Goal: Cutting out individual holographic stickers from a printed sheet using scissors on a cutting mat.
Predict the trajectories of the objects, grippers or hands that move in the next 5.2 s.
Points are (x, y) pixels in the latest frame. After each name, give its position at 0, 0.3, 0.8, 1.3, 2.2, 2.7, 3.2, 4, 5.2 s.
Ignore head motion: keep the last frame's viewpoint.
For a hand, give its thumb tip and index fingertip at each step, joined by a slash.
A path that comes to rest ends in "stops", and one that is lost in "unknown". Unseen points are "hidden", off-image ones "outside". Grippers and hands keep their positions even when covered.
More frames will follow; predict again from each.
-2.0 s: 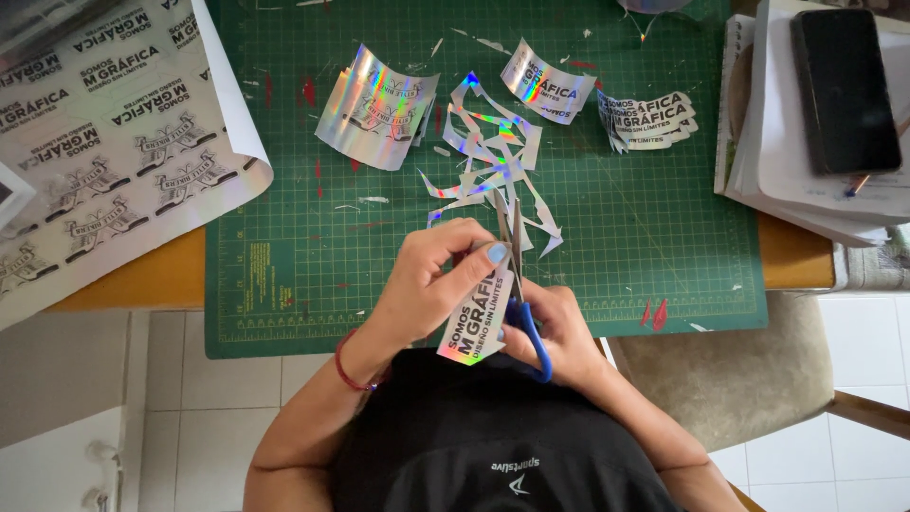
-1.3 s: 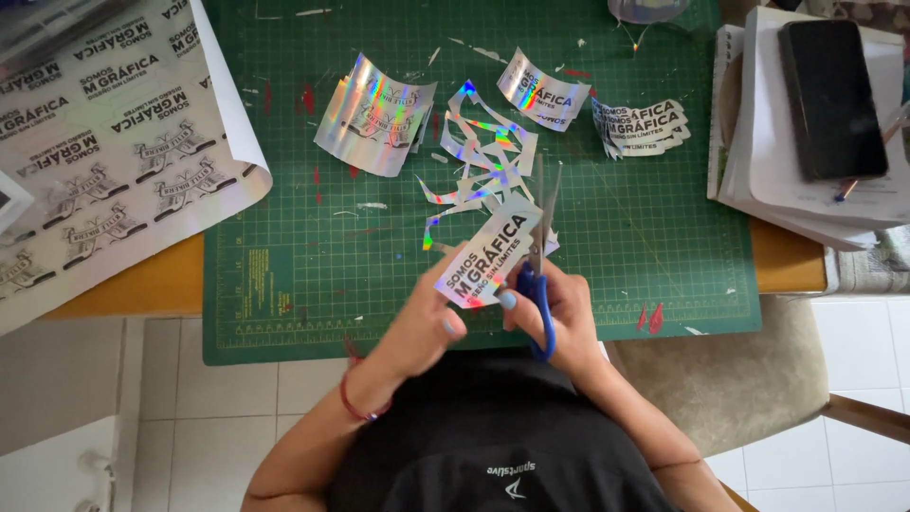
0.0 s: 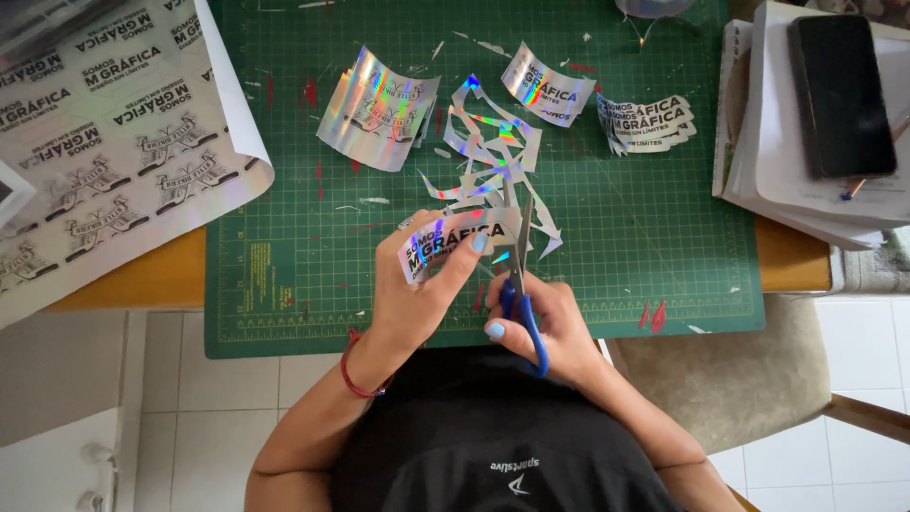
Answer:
holographic Somos M Gráfica sticker: (458, 240) (459, 242) (462, 243) (462, 246) (450, 230) (449, 227) (450, 225) (454, 220) (465, 225)
left hand: (487, 230)/(482, 231) (491, 232)/(480, 239) (494, 233)/(484, 243) (493, 237)/(481, 243) (479, 231)/(471, 246) (475, 229)/(465, 252) (479, 229)/(467, 255) (477, 218)/(455, 247) (487, 225)/(461, 257)

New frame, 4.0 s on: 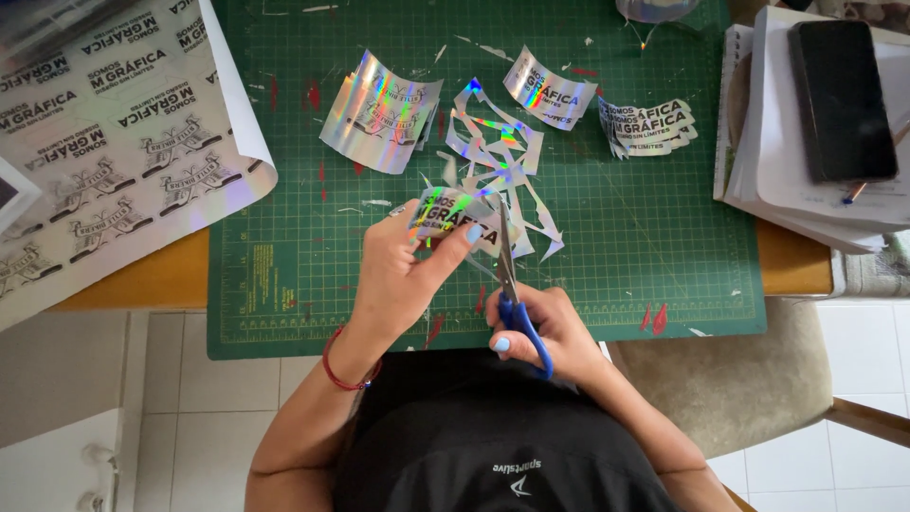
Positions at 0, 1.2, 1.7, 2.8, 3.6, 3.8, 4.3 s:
blue-handled scissors: (510, 294) (515, 293) (526, 284) (515, 298) (516, 296) stops
holographic Somos M Gráfica sticker: (458, 222) (468, 227) (491, 218) stops
left hand: (480, 220)/(458, 248) (490, 227)/(464, 258) (498, 239)/(479, 266) (490, 227)/(473, 256) stops
right hand: (488, 342)/(490, 326) (490, 338)/(492, 323) (495, 322)/(498, 313) (493, 354)/(482, 316) (493, 349)/(483, 318) (493, 351)/(485, 320) (489, 345)/(487, 322)

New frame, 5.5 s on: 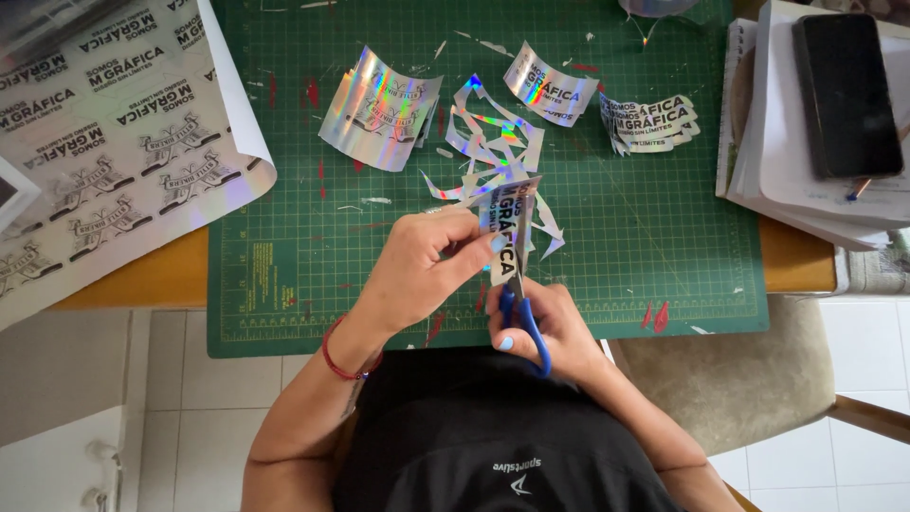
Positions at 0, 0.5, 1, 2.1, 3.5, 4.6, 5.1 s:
holographic Somos M Gráfica sticker: (505, 232) (507, 238) (502, 243) (513, 245) (512, 254) (496, 253) (496, 252)
right hand: (489, 343)/(487, 317) (490, 338)/(495, 318) (495, 348)/(499, 322) (497, 342)/(489, 310) (501, 345)/(493, 320) (509, 348)/(512, 331) (508, 342)/(515, 325)

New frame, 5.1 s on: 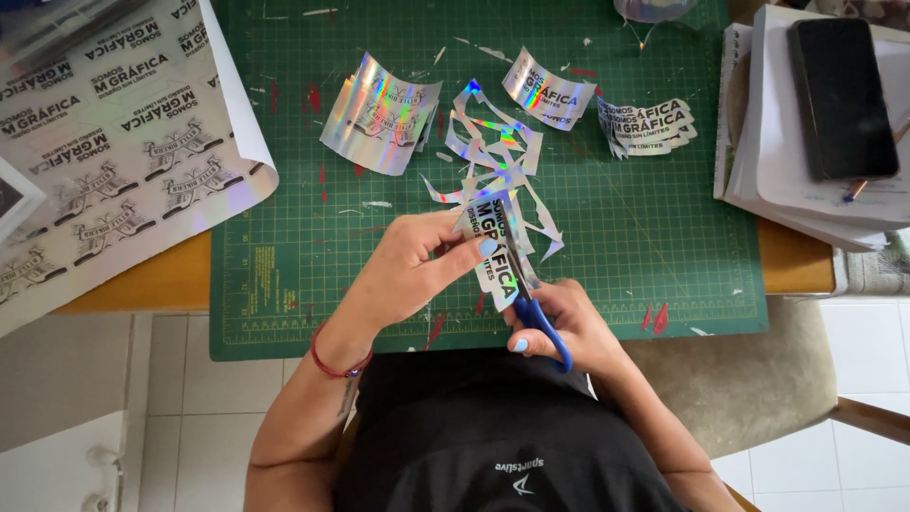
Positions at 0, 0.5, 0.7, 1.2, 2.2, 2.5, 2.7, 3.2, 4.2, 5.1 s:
holographic Somos M Gráfica sticker: (495, 255) (494, 259) (497, 262) (514, 262) (513, 260) (507, 262) stops
left hand: (484, 244)/(467, 277) (484, 234)/(466, 270) (483, 236)/(462, 271) (502, 246)/(477, 282) (498, 250)/(483, 283) (490, 248)/(477, 286) stops
right hand: (508, 344)/(514, 327) (500, 350)/(503, 329) (501, 348)/(505, 329) (495, 326)/(493, 317) (494, 319)/(506, 337) (500, 325)/(508, 332) (498, 326)/(507, 334) (496, 330)/(500, 324) (495, 329)/(505, 324) (495, 328)/(507, 328)

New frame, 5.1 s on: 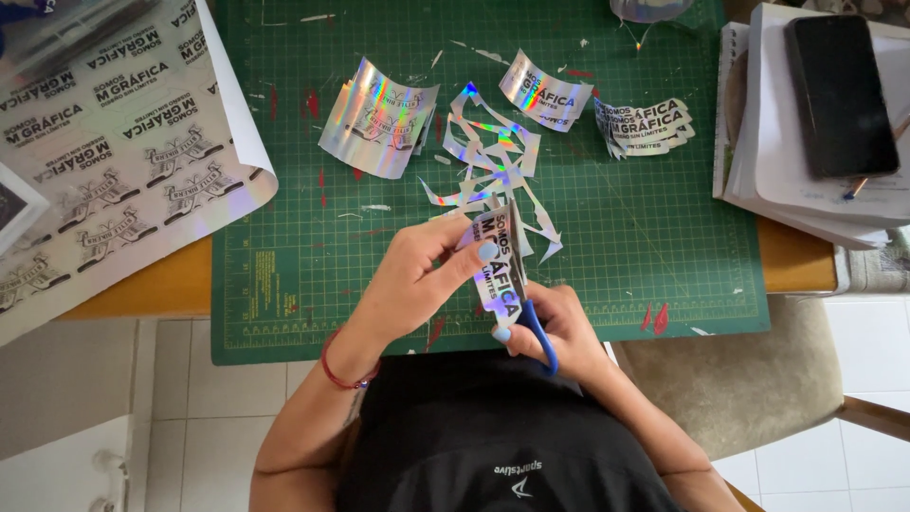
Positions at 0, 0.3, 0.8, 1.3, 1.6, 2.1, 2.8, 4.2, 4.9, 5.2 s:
holographic Somos M Gráfica sticker: (498, 267) (492, 273) (496, 277) (495, 277) (502, 281) (501, 285) (503, 290) (473, 256) (476, 263) (478, 264)
left hand: (485, 247)/(466, 280) (488, 243)/(470, 274) (490, 245)/(469, 278) (488, 243)/(467, 279) (495, 255)/(470, 285) (499, 259)/(472, 292) (502, 264)/(479, 295) (510, 246)/(507, 228) (517, 248)/(509, 263) (520, 247)/(514, 264)

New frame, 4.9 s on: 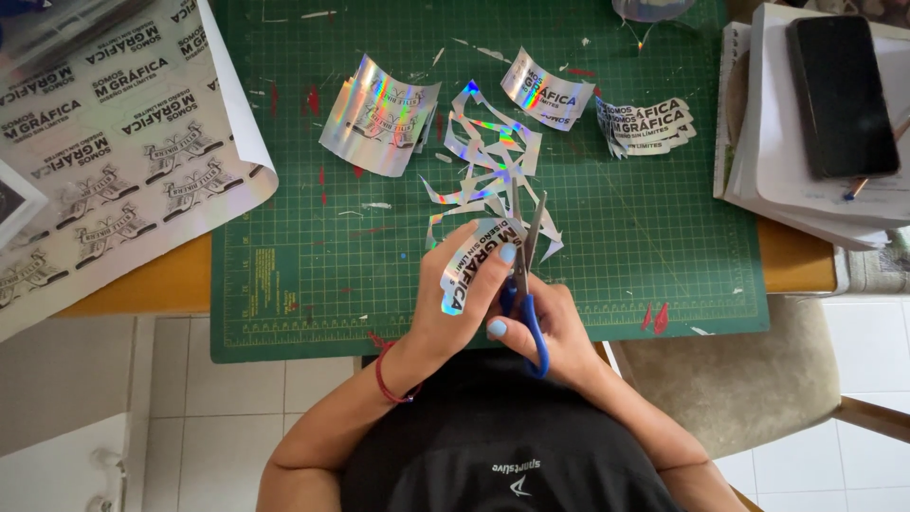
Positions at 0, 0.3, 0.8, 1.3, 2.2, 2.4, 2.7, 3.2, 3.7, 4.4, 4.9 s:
holographic Somos M Gráfica sticker: (478, 262) (480, 262) (476, 261) (469, 254) (460, 248) (459, 248) (470, 258) stops
left hand: (519, 247)/(511, 262) (522, 245)/(516, 263) (519, 246)/(509, 259) (513, 247)/(494, 274) (492, 256)/(488, 279) (496, 246)/(494, 268) (507, 254)/(494, 271) (503, 251)/(492, 274) (495, 258)/(493, 273) (502, 259)/(498, 275) (502, 258)/(496, 280)
right hand: (490, 321)/(499, 314) (492, 319)/(503, 314) (488, 321)/(496, 315) (492, 328)/(492, 317) (496, 335)/(500, 321) (496, 334)/(500, 319) (495, 337)/(486, 314) (498, 343)/(489, 319) stops

